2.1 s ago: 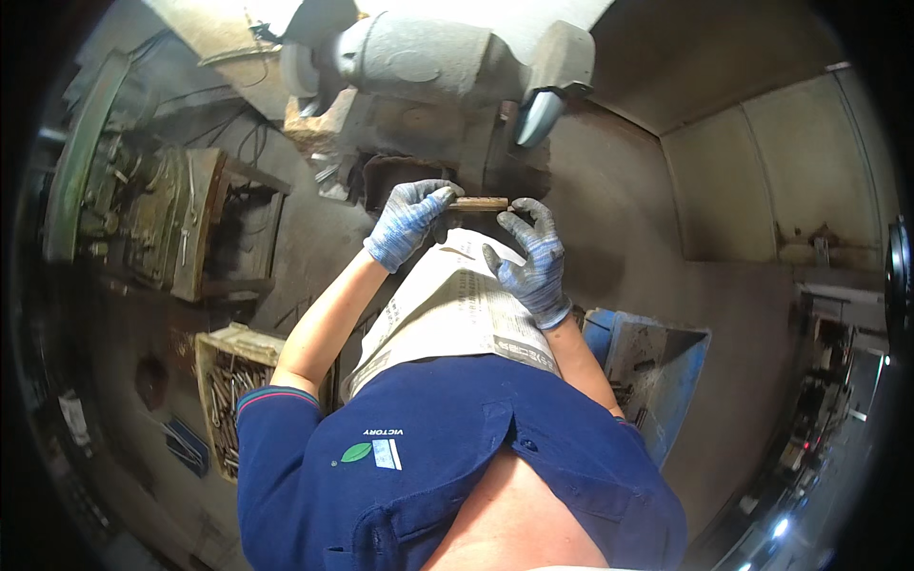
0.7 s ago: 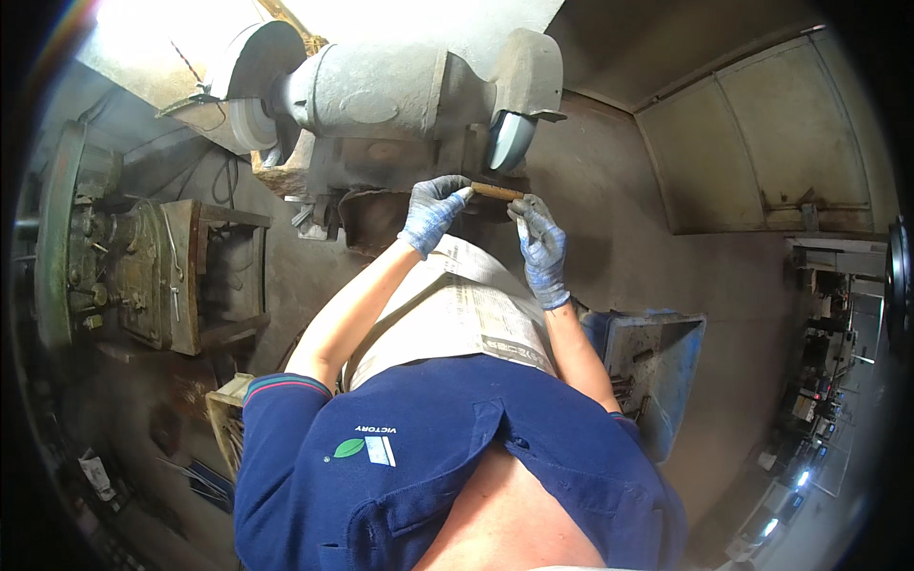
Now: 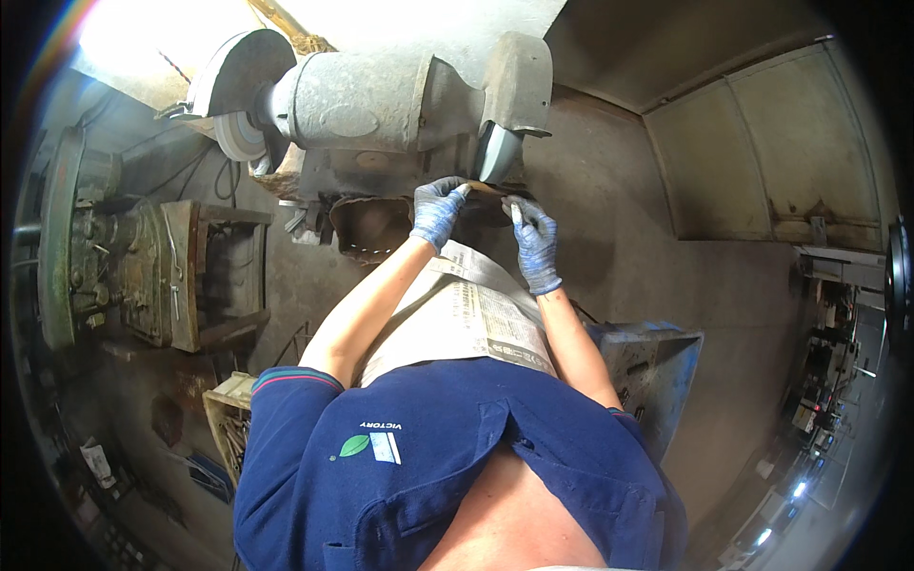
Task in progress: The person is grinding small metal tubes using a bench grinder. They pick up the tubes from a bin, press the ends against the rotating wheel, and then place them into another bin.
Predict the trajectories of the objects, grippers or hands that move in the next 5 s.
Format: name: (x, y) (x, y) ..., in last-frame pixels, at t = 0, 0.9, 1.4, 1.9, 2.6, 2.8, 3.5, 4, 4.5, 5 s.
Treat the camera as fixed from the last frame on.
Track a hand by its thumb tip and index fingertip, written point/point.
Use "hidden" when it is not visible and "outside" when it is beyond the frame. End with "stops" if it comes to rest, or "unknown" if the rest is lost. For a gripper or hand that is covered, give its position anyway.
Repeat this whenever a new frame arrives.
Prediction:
small rusty metal tube: (490, 190) (471, 184) (475, 218) (487, 216) (488, 205) (491, 198) (476, 185) (494, 191) (463, 180) (482, 236)
left hand: (468, 185)/(472, 184) (454, 180)/(457, 180) (439, 205)/(442, 206) (457, 217)/(459, 213) (459, 204)/(462, 201) (466, 198)/(469, 198) (455, 181)/(458, 179) (471, 182)/(475, 183) (443, 177)/(446, 177) (446, 238)/(451, 226)
right hand: (512, 208)/(508, 199) (499, 200)/(490, 196) (501, 259)/(501, 235) (540, 242)/(521, 228) (514, 234)/(509, 219) (516, 224)/(511, 211) (503, 207)/(498, 197) (520, 203)/(514, 214) (494, 200)/(484, 191) (502, 283)/(506, 253)

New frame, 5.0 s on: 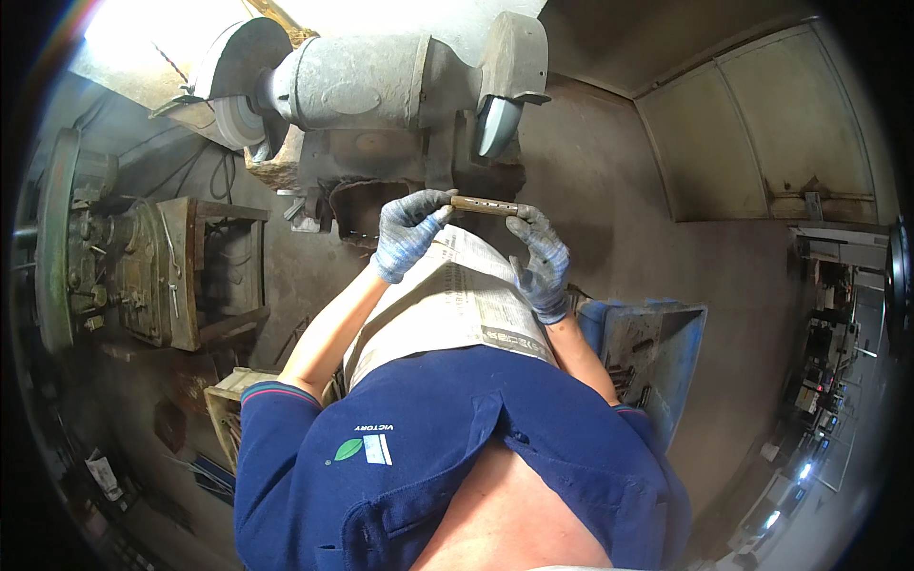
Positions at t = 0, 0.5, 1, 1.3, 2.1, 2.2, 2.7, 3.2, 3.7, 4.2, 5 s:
small rusty metal tube: (484, 206) (496, 210) (541, 303) hidden hidden hidden hidden hidden hidden hidden hidden
small rusty metal tube: hidden hidden hidden hidden hidden hidden hidden (272, 344) (416, 285) (470, 230) (484, 184)
left hand: (448, 210)/(453, 199) (459, 213)/(463, 199) (397, 227)/(396, 230) (381, 207)/(383, 208) (244, 426)/(245, 424) (253, 430)/(252, 428) (262, 408)/(259, 404) (245, 334)/(254, 315) (428, 252)/(445, 230) (441, 236)/(444, 224) (458, 185)/(461, 182)
right hand: (507, 251)/(509, 221) (519, 261)/(524, 225) (534, 321)/(546, 316) (547, 285)/(558, 287) (475, 255)/(471, 253) (467, 255)/(464, 253) (474, 261)/(471, 257) (419, 303)/(400, 281) (447, 285)/(439, 272) (520, 242)/(498, 240) (506, 215)/(505, 198)

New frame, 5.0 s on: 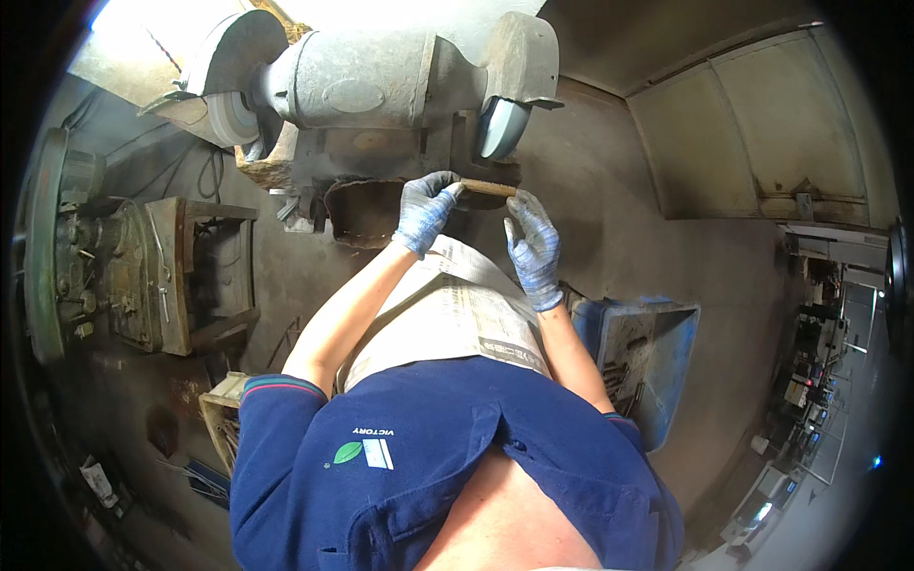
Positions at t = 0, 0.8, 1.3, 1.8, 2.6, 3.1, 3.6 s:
small rusty metal tube: (487, 187) (478, 166) (497, 169) (458, 163) (483, 185) (489, 177) (490, 168)
left hand: (460, 188)/(462, 185) (457, 165)/(461, 165) (472, 164)/(477, 164) (435, 164)/(438, 163) (452, 186)/(454, 182) (462, 178)/(463, 173) (470, 167)/(471, 163)
right hand: (510, 219)/(509, 202) (500, 191)/(501, 179) (515, 188)/(516, 182) (486, 187)/(482, 172) (512, 217)/(507, 198) (516, 201)/(509, 189) (517, 187)/(513, 180)

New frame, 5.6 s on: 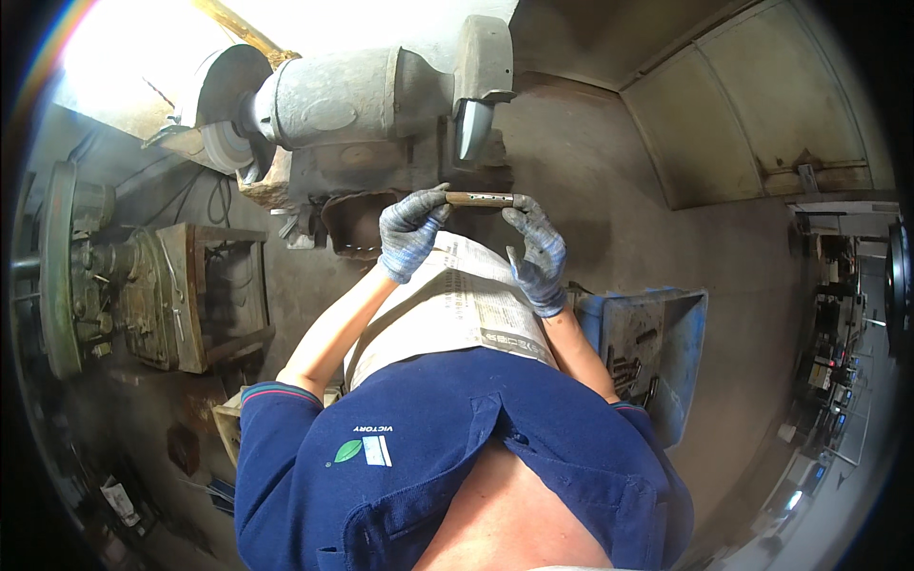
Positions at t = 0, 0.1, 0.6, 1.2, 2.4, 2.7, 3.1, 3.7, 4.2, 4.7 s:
small rusty metal tube: (478, 198) (494, 204) (651, 358) hidden hidden hidden hidden hidden hidden hidden
small rusty metal tube: hidden hidden hidden hidden (314, 282) (399, 219) (465, 210) (474, 182) (490, 170) (446, 169)
left hand: (449, 211)/(449, 197) (461, 215)/(462, 201) (408, 214)/(410, 211) (251, 408)/(251, 404) (297, 295)/(303, 283) (380, 222)/(389, 214) (443, 205)/(449, 202) (449, 184)/(451, 179) (466, 171)/(469, 168) (428, 171)/(430, 169)
right hand: (504, 244)/(507, 214) (518, 251)/(521, 220) (648, 346)/(650, 345) (479, 237)/(477, 235) (404, 275)/(382, 252) (422, 248)/(425, 220) (488, 226)/(478, 214) (506, 200)/(495, 190) (515, 185)/(508, 177) (481, 179)/(471, 174)

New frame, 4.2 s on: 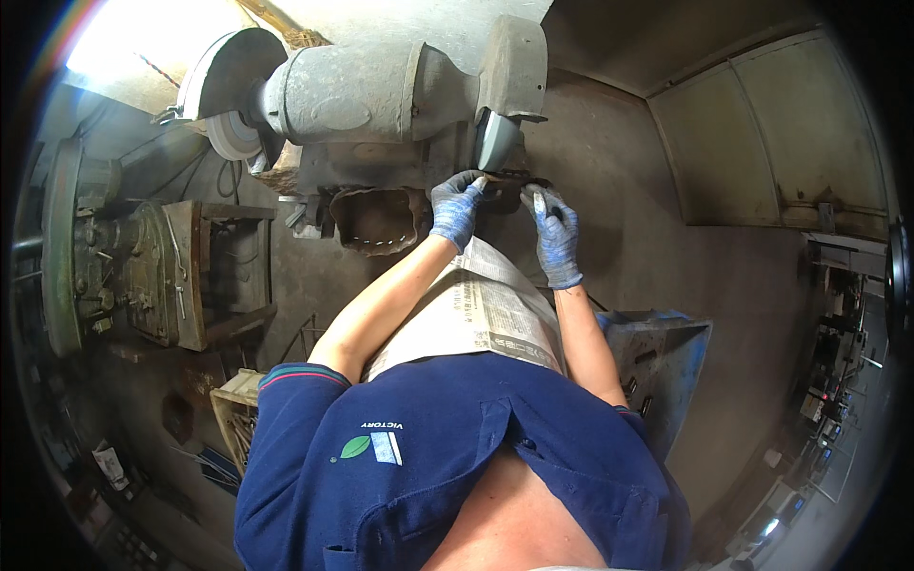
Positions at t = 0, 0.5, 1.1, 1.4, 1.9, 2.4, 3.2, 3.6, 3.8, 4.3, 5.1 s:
small rusty metal tube: (508, 180) (463, 174) (479, 173) (461, 174) (478, 226) (488, 212) (490, 177) (486, 176) (501, 176) (464, 172) (633, 354)
left hand: (483, 178)/(487, 175) (444, 174)/(446, 172) (457, 169)/(460, 169) (438, 174)/(442, 171) (438, 233)/(442, 218) (457, 214)/(461, 203) (468, 172)/(471, 174) (467, 169)/(469, 173) (477, 168)/(480, 172) (440, 173)/(444, 173) (467, 240)/(472, 239)
right hand: (534, 199)/(527, 189) (499, 190)/(488, 183) (514, 186)/(500, 184) (502, 198)/(488, 188) (506, 279)/(509, 242) (513, 256)/(513, 232) (516, 198)/(509, 189) (517, 195)/(508, 187) (527, 194)/(517, 187) (498, 200)/(487, 189) (635, 376)/(638, 371)

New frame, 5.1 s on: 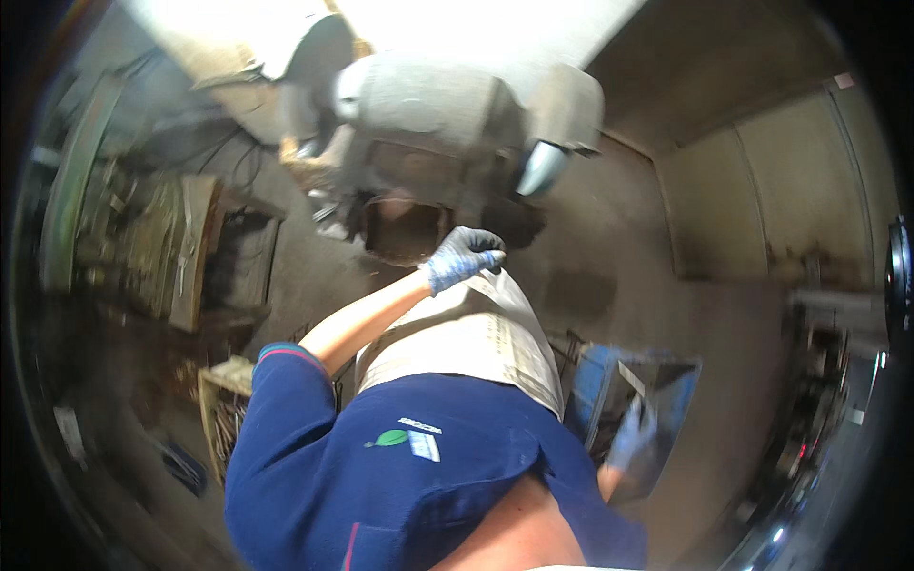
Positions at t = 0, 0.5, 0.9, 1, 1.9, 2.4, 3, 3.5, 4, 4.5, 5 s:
small rusty metal tube: hidden hidden hidden hidden (274, 318) (484, 258) (525, 229) (539, 210) (505, 198) (518, 204) (500, 208)
left hand: (503, 254)/(505, 255) (350, 277)/(351, 272) (247, 436)/(239, 431) (249, 442)/(239, 434) (265, 330)/(273, 320) (474, 248)/(479, 261) (499, 224)/(501, 220) (518, 204)/(521, 203) (489, 193)/(491, 191) (500, 195)/(503, 195) (473, 207)/(476, 204)
right hand: (632, 399)/(634, 396) (542, 292)/(539, 288) (495, 270)/(496, 271) (494, 271)/(496, 272) (462, 298)/(453, 277) (496, 286)/(502, 266) (547, 253)/(541, 242) (558, 230)/(553, 224) (530, 219)/(525, 211) (543, 219)/(533, 216) (527, 237)/(523, 222)

